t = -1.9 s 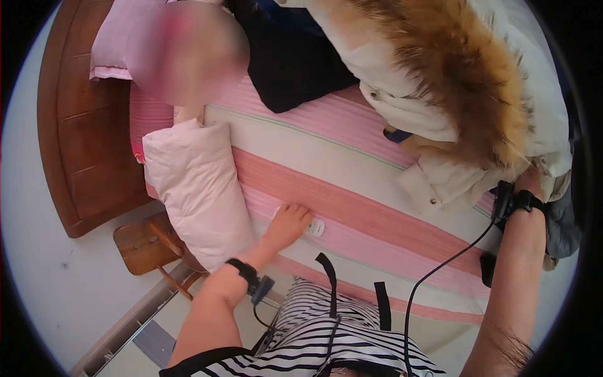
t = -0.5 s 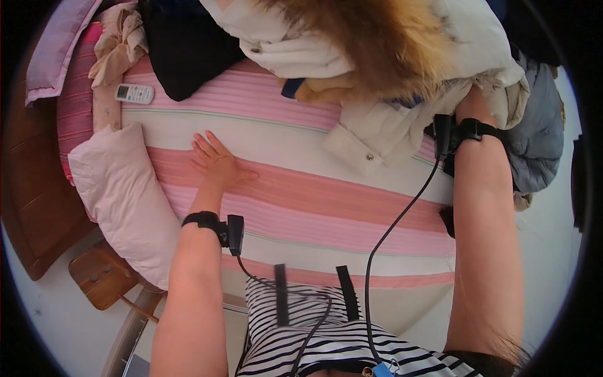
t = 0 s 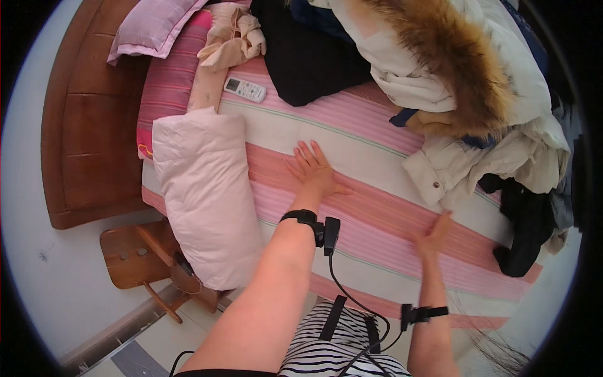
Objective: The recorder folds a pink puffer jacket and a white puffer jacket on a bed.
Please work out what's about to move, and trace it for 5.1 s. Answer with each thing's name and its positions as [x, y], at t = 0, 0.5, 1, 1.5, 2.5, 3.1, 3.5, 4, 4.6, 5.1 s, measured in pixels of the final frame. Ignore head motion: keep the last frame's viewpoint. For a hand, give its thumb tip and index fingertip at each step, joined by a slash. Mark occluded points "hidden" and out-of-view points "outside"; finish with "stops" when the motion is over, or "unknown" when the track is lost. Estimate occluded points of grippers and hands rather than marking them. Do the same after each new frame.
pink puffer jacket: [207, 193] [207, 193] [207, 193] [207, 193] [207, 193] [207, 193] [207, 193] [207, 193] [203, 204] [260, 232]
cream jacket with snap cuffs: [490, 162] [493, 159] [500, 165] [478, 171] [410, 166] stops
left hand: [351, 193]/[311, 142] [347, 193]/[307, 142] [349, 195]/[308, 146] [339, 202]/[310, 158] [339, 207]/[313, 162] [347, 219]/[324, 187] [335, 195]/[319, 170] [192, 184]/[169, 182] [209, 199]/[192, 202] [260, 231]/[240, 219]
right hand: [428, 221]/[456, 207] [398, 175]/[438, 169] [411, 197]/[436, 183] [426, 157]/[435, 147] [433, 171]/[440, 164] [429, 182]/[438, 177] [422, 172]/[430, 167] [438, 147]/[444, 143] [192, 171]/[155, 136] [277, 200]/[255, 165]

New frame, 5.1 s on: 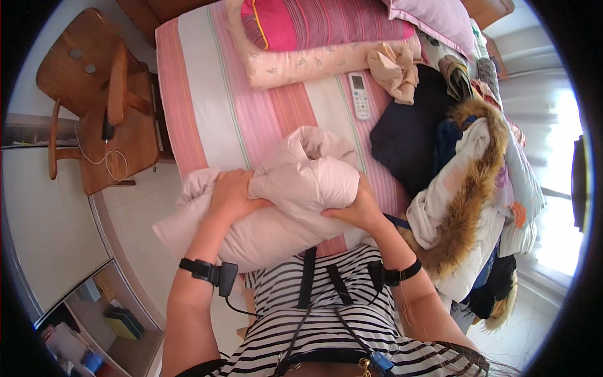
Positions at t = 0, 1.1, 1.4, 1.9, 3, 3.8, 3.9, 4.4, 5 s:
pink puffer jacket: [264, 203] [266, 184] [265, 153] [257, 156] [246, 150] [250, 149] [250, 154] [282, 146] [279, 151]
left hand: [269, 205]/[254, 175] [205, 190]/[196, 175] [218, 214]/[221, 205] [244, 162]/[238, 136] [206, 152]/[186, 131] [188, 166]/[180, 165] [189, 172]/[177, 172] [206, 163]/[186, 146] [215, 169]/[206, 148]
right hand: [326, 207]/[335, 169] [347, 151]/[354, 122] [372, 158]/[369, 148] [272, 148]/[274, 118] [304, 129]/[320, 103] [335, 134]/[344, 126] [335, 137]/[348, 129] [327, 160]/[336, 139] [464, 248]/[478, 237]

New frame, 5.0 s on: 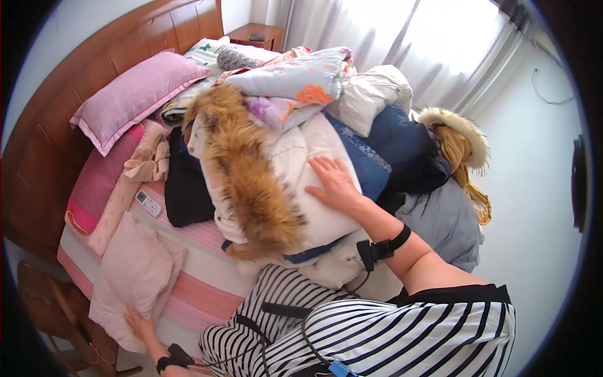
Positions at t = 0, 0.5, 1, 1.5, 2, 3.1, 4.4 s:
white puffer jacket with fur hood: [273, 179] [273, 179] [273, 179] [273, 179] [276, 178] [137, 249] [251, 274]
left hand: [141, 315]/[127, 307] [172, 349]/[162, 341] [483, 343]/[498, 322] unknown
right hand: [305, 188]/[307, 162] [304, 191]/[304, 174] [320, 222]/[315, 199] [298, 201]/[301, 172] [261, 162]/[258, 159] unknown

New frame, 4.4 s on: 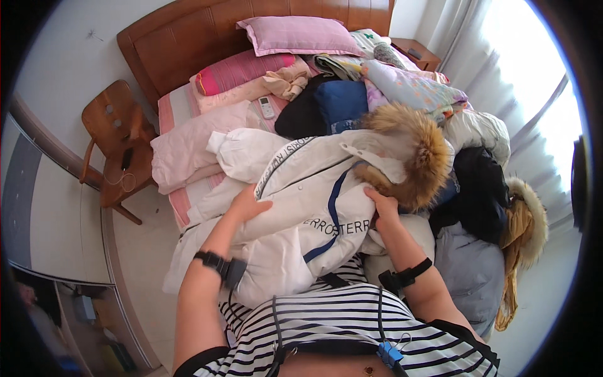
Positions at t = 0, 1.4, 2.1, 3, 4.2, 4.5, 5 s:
white puffer jacket with fur hood: [301, 198] [270, 183] [314, 190] [271, 184] [275, 211] [278, 219] [280, 223]
left hand: [267, 206]/[257, 189] [260, 249]/[246, 230] [245, 283]/[251, 275] [146, 164]/[139, 158] [202, 297]/[193, 279] [250, 320]/[237, 291] [237, 318]/[245, 298]
right hand: [363, 187]/[366, 188] [319, 200]/[325, 189] [439, 146]/[428, 138] [362, 195]/[375, 181] [377, 231]/[365, 212] [336, 241]/[332, 225] [375, 259]/[380, 248]

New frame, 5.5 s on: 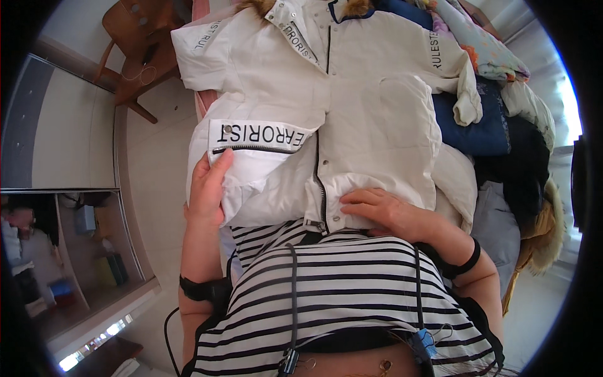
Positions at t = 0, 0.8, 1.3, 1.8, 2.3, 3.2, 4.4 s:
white puffer jacket with fur hood: [325, 108] [320, 116] [316, 115] [321, 114] [326, 110] [318, 127] [312, 124]
left hand: [227, 151]/[233, 141] [226, 152]/[228, 130] [232, 189]/[239, 179] [268, 232]/[270, 231] [252, 234]/[260, 231] [289, 201]/[285, 191] [293, 204]/[281, 182]
right hand: [369, 229]/[351, 213] [343, 231]/[333, 222] [327, 227]/[317, 223] [328, 238]/[318, 234] [307, 233]/[304, 228] [310, 240]/[306, 237] [315, 219]/[315, 210]

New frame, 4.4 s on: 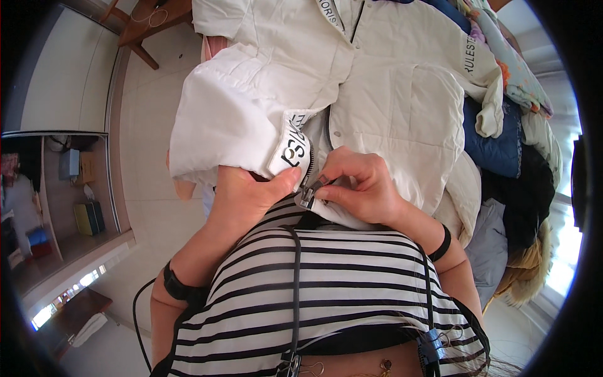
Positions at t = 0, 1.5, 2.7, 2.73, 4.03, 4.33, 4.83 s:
white puffer jacket with fur hood: [339, 85] [351, 76] [339, 72] [338, 73] [337, 71] [336, 69] [339, 75]
left hand: [298, 171]/[288, 143] [289, 196]/[287, 199] [302, 120]/[303, 127] [298, 117]/[301, 124] [290, 186]/[296, 148] [284, 157]/[288, 130] [324, 92]/[322, 88]
right hand: [318, 194]/[320, 184] [301, 169]/[307, 164] [321, 160]/[324, 157] [320, 160]/[324, 158] [329, 70]/[333, 70] [328, 81]/[332, 82] [323, 113]/[319, 110]

